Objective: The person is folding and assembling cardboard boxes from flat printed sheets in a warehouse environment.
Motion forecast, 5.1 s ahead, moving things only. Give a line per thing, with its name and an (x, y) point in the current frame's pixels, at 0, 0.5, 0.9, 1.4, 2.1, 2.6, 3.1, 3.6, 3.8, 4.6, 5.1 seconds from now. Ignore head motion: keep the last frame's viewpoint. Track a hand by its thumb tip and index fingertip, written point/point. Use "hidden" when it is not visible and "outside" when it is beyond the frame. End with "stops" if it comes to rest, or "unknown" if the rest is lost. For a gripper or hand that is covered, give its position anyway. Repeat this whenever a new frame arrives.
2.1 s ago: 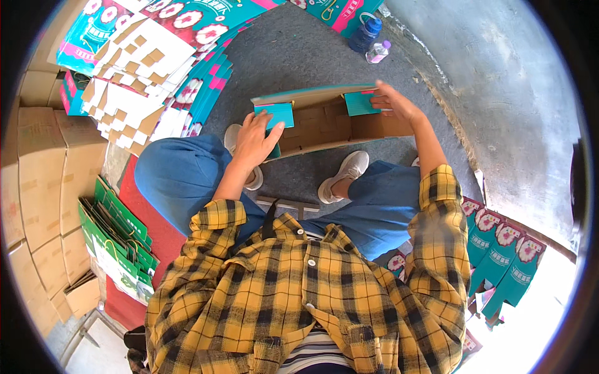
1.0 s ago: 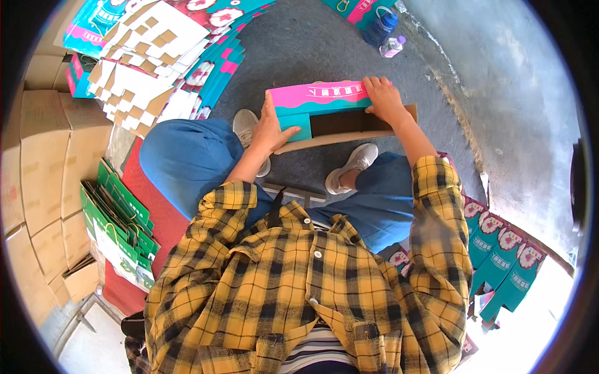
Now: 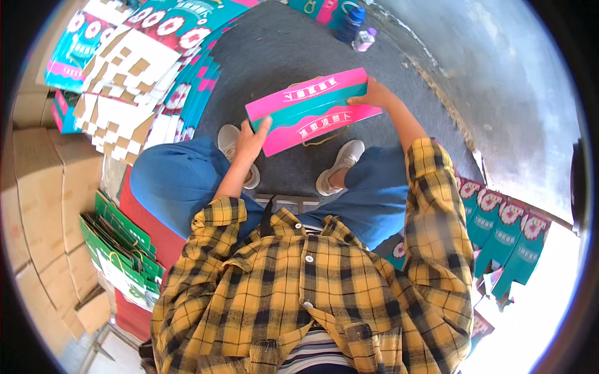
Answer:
teal and pink printed cardboard box: (314, 112) (376, 94) (447, 164) (449, 175) (450, 177) (459, 184) stops
teal and pink printed cardboard box: (168, 33) (168, 33) (168, 33) (168, 33) (168, 33) (168, 33) (164, 30) (168, 31) (223, 46) (318, 65) (309, 86)
left hand: (259, 117)/(251, 116) (306, 107)/(296, 95) (411, 153)/(410, 145) (402, 176)/(406, 167) (277, 144)/(280, 124) (193, 110)/(186, 93) (181, 56)/(179, 43) (198, 51)/(196, 44) (274, 104)/(271, 89) (221, 18)/outside (281, 69)/(269, 74)
right hand: (350, 97)/(362, 80) (406, 98)/(427, 82) (447, 214)/(463, 217) (424, 172)/(447, 170) (426, 164)/(447, 157) (374, 110)/(371, 85) (365, 122)/(364, 107) (362, 119)/(360, 101) (325, 101)/(319, 63) (408, 71)/(402, 67) (369, 53)/(382, 38)

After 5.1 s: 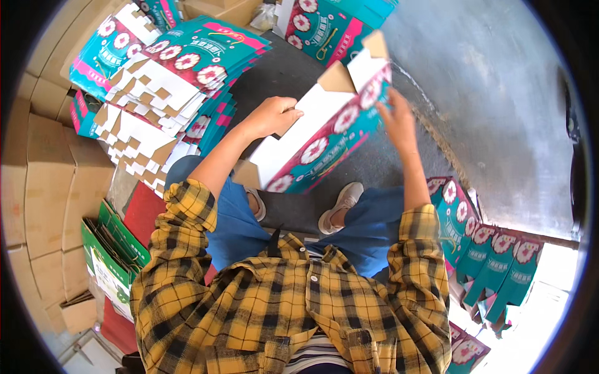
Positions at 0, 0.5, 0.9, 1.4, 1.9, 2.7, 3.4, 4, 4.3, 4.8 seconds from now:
teal and pink printed cardboard box: (323, 131) (337, 121) (359, 119) (358, 121) (362, 135) (357, 135) (339, 128) (317, 127) stops
left hand: (301, 113)/(290, 117) (319, 123)/(317, 113) (313, 131)/(322, 96) (318, 160)/(334, 134) (322, 176)/(340, 150) (328, 178)/(332, 144) (331, 173)/(335, 158) (306, 154)/(300, 130) (309, 159)/(302, 135) (303, 151)/(292, 129)
right hand: (376, 103)/(388, 90) (346, 113)/(351, 103) (389, 102)/(384, 111) (383, 104)/(383, 106) (400, 99)/(402, 93) (404, 104)/(396, 98) (393, 108)/(392, 110) (358, 140)/(359, 112) (357, 147)/(353, 124) (360, 135)/(361, 116)

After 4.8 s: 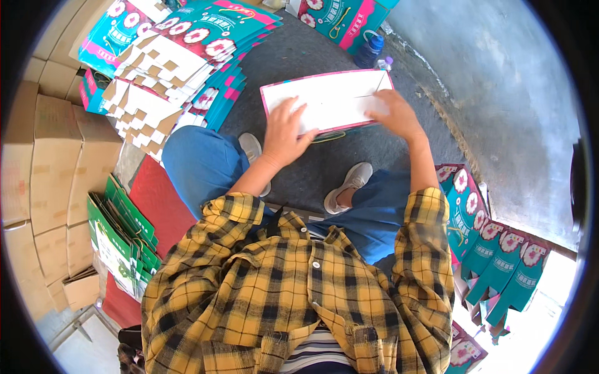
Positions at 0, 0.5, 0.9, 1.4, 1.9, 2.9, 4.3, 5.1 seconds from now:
teal and pink printed cardboard box: (328, 103) (331, 123) (328, 116) (328, 104) (340, 124) (342, 133) stops
left hand: (310, 124)/(300, 101) (250, 90)/(263, 105) (259, 102)/(271, 103) (255, 103)/(264, 106) (279, 108)/(273, 109) (308, 142)/(290, 129) (297, 131)/(290, 120) (300, 148)/(293, 126)
right hand: (371, 112)/(373, 93) (405, 89)/(392, 104) (397, 100)/(388, 102) (395, 102)/(385, 112) (393, 109)/(392, 114) (371, 121)/(379, 123) (370, 135)/(373, 105) (383, 131)/(390, 128)

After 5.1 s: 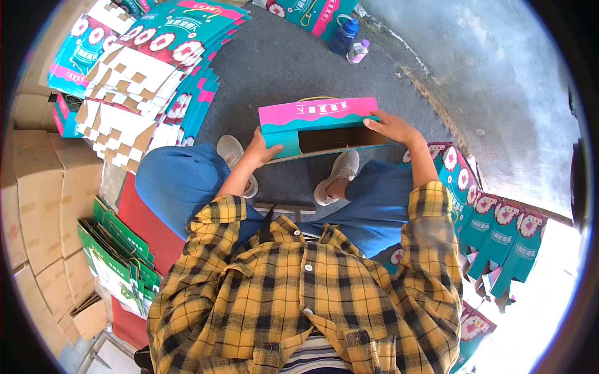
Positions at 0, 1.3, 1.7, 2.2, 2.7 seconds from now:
teal and pink printed cardboard box: (323, 126) (323, 113) (472, 151) (465, 196) (471, 194)
left hand: (282, 145)/(272, 122) (280, 110)/(274, 108) (444, 169)/(451, 125) (437, 226)/(439, 188) (436, 219)/(445, 188)
right hand: (366, 118)/(372, 113) (380, 116)/(392, 108) (493, 218)/(493, 208) (464, 250)/(457, 249) (441, 253)/(444, 256)

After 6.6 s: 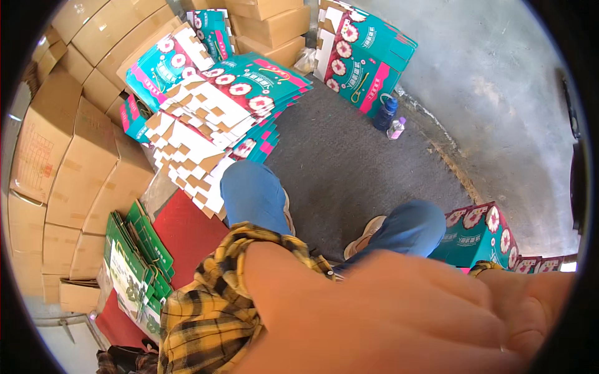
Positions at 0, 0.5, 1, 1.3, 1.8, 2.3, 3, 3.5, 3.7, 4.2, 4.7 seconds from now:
teal and pink printed cardboard box: (234, 92) (234, 92) (234, 92) (234, 92) (237, 96) (243, 95) (317, 113) (378, 131) (370, 162) (350, 145) (363, 155)

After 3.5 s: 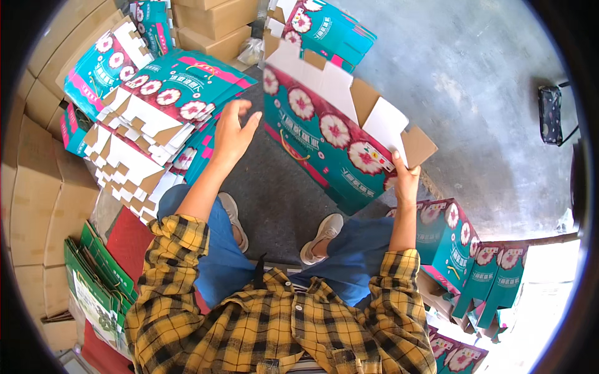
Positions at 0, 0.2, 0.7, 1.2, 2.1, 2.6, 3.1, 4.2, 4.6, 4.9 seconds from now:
teal and pink printed cardboard box: (332, 131) (321, 167) (313, 147) (335, 155) (355, 173) (363, 177) (378, 180) (356, 179) (343, 174) (341, 177)
left hand: (260, 115)/(251, 108) (268, 123)/(258, 86) (280, 137)/(280, 141) (303, 157)/(303, 142) (304, 211)/(317, 178) (304, 224)/(321, 195) (301, 226)/(305, 202) (271, 192)/(263, 178) (285, 200)/(282, 179) (285, 200)/(282, 181)
right hand: (395, 150)/(394, 144) (389, 166)/(391, 153) (359, 142)/(366, 129) (330, 149)/(331, 138) (373, 144)/(376, 132) (381, 131)/(383, 128) (364, 143)/(371, 135) (351, 160)/(356, 163) (325, 184)/(325, 165) (327, 185)/(326, 168)

